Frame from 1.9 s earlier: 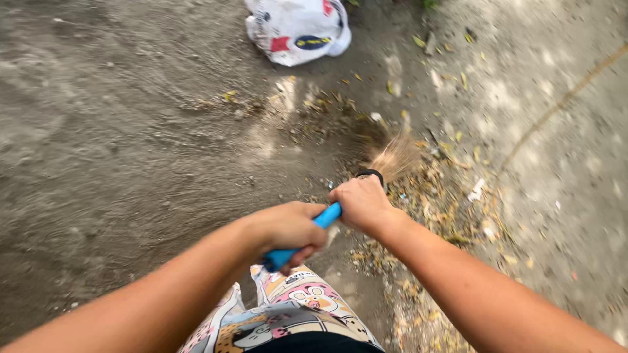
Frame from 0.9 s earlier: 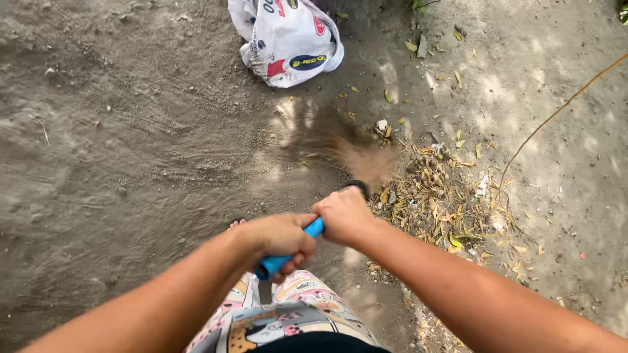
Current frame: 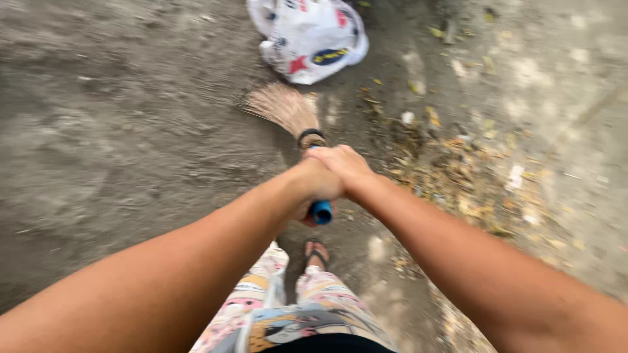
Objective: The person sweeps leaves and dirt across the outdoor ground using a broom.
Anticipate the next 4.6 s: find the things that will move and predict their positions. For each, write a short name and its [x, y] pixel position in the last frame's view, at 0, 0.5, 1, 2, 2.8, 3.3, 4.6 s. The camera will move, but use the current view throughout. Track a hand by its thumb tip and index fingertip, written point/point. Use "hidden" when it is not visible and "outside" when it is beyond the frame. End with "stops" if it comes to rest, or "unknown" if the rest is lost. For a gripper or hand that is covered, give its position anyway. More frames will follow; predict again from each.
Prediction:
stick broom with blue handle: [313, 147] [303, 179] [435, 237] [476, 288] [88, 180] [279, 135] [545, 131]
pile of dry leaves and debris: [461, 181] [461, 181] [517, 228] [562, 247] [440, 170] [440, 170] [559, 179]
left hand: [348, 194]/[343, 192] [297, 300]/[298, 245] [431, 294]/[434, 284] outside [131, 204]/[118, 205] [258, 204]/[235, 209] [561, 164]/[556, 160]
right hand: [318, 184]/[308, 166] [266, 224]/[280, 218] [405, 255]/[409, 252] [427, 306]/[424, 293] [205, 227]/[200, 210] [252, 151]/[246, 160] [499, 137]/[491, 144]

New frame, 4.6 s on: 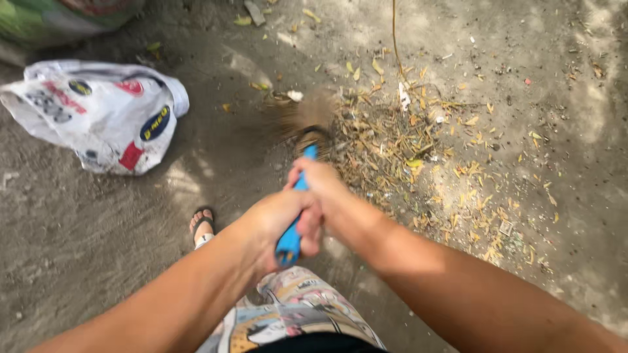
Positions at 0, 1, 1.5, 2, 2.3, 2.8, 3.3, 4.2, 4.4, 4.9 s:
stick broom with blue handle: [310, 153] [231, 19] [260, 115] [242, 229] [268, 137] [249, 64] [263, 42] [277, 44] [283, 42] [286, 132]
pile of dry leaves and debris: [392, 137] [373, 133] [373, 133] [373, 133] [368, 137] [366, 80] [362, 83] [366, 66] [372, 62] [369, 44]
left hand: [323, 204]/[310, 211] [193, 38]/[178, 59] [303, 125]/[297, 148] [255, 247]/[272, 228] [271, 146]/[287, 123] [256, 92]/[251, 83] [276, 64]/[268, 66] [280, 72]/[274, 74] [282, 69]/[287, 60] [293, 160]/[286, 160]
right hand: [295, 164]/[292, 177] [202, 37]/[187, 43] [249, 90]/[221, 67] [216, 210]/[211, 214] [223, 136]/[228, 147] [176, 9]/outside [223, 12]/[219, 24] [237, 19]/[236, 32] [232, 28]/[232, 51] [275, 75]/[269, 69]

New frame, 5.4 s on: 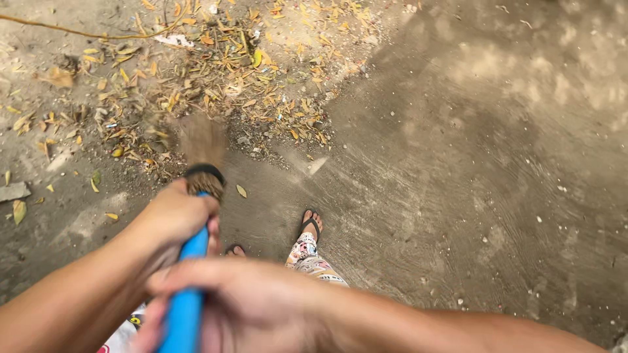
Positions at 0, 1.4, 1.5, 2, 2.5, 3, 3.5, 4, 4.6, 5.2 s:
stick broom with blue handle: [203, 195] [230, 168] [239, 173] [344, 187] [305, 126] [369, 149] [397, 110] [351, 65] outside outside
pile of dry leaves and debris: [201, 93] [231, 101] [235, 93] [259, 74] [295, 54] [314, 51] [360, 28] outside outside outside
left hand: [216, 209]/[215, 200] [242, 167]/[238, 170] [253, 181]/[238, 167] [327, 180]/[324, 182] [317, 139]/[291, 125] [349, 147]/[344, 143] [380, 130]/[370, 128] [338, 84]/[330, 84] [406, 27]/[407, 35] outside
right hand: [169, 284]/[168, 307] [248, 218]/[268, 221] [265, 235]/[287, 240] [313, 185]/[306, 192] [346, 170]/[364, 177] [372, 140]/[377, 143] [441, 138]/[462, 146] [363, 62]/[372, 65] outside outside

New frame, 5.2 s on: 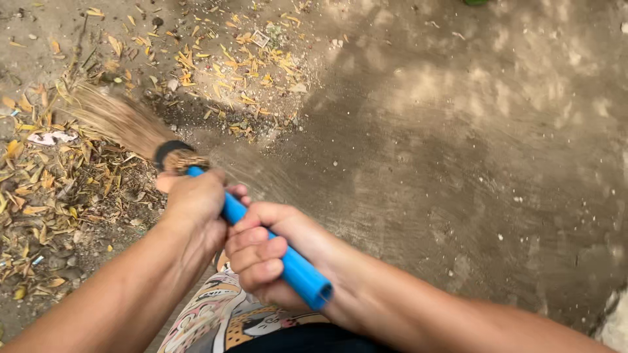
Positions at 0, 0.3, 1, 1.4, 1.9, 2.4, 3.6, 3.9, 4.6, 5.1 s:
stick broom with blue handle: [195, 173] [319, 193] [308, 120] [299, 109] outside [254, 10] outside outside outside outside
pile of dry leaves and debris: [78, 172] [138, 135] [202, 86] [148, 33] outside outside outside outside outside outside
left hand: [222, 172]/[211, 175] [309, 186]/[312, 198] [298, 123]/[292, 123] [279, 110]/[275, 112] [237, 32]/[230, 25] [248, 30]/[240, 25] outside outside outside outside
right hand: [236, 221]/[262, 229] [298, 199]/[300, 214] [323, 134]/[335, 138] [278, 98]/[278, 97] outside/[249, 2] [238, 1]/[242, 1] outside outside outside outside

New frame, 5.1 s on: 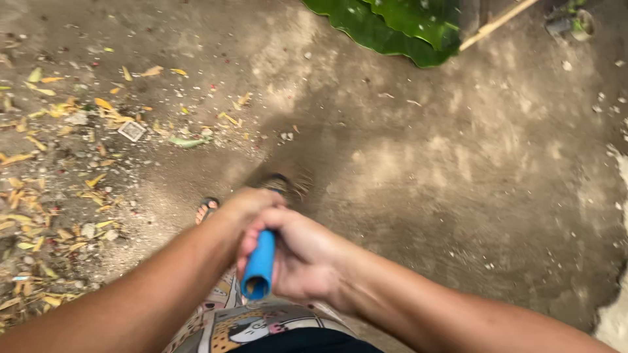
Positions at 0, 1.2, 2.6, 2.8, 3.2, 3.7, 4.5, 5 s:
stick broom with blue handle: [271, 200] [225, 70] [383, 50] [400, 93] [393, 75] [351, 70] [298, 46] outside
pile of dry leaves and debris: [44, 216] [70, 54] [60, 162] stops
left hand: [287, 200]/[285, 208] [243, 99]/[247, 105] [377, 87]/[370, 83] [392, 121]/[388, 121] [393, 106]/[386, 98] [351, 102]/[349, 100] [301, 72]/[300, 77] [340, 8]/[337, 11]
right hand: [251, 222]/[252, 231] [254, 93]/[268, 96] [378, 56]/[377, 61] [379, 76]/[379, 76] [414, 102]/[425, 110] [354, 87]/[357, 93] [310, 54]/[311, 56] outside

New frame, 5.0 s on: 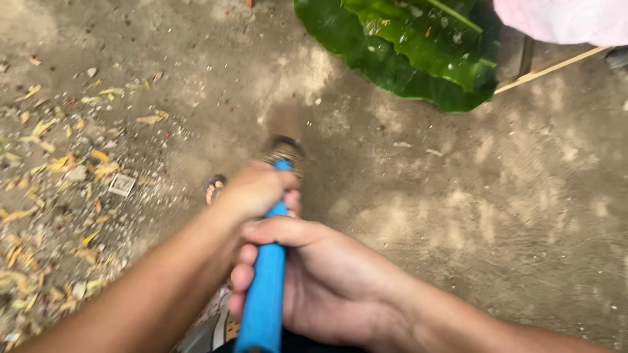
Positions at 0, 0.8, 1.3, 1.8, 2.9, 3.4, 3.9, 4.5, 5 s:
stick broom with blue handle: [282, 169] [103, 13] [186, 12] outside outside outside outside outside outside
left hand: [297, 182]/[293, 186] [169, 57]/[173, 58] [208, 41]/[210, 46] outside outside outside outside outside outside
right hand: [255, 234]/[258, 256] [127, 28]/[152, 39] [152, 5]/[152, 5] outside outside outside outside outside outside

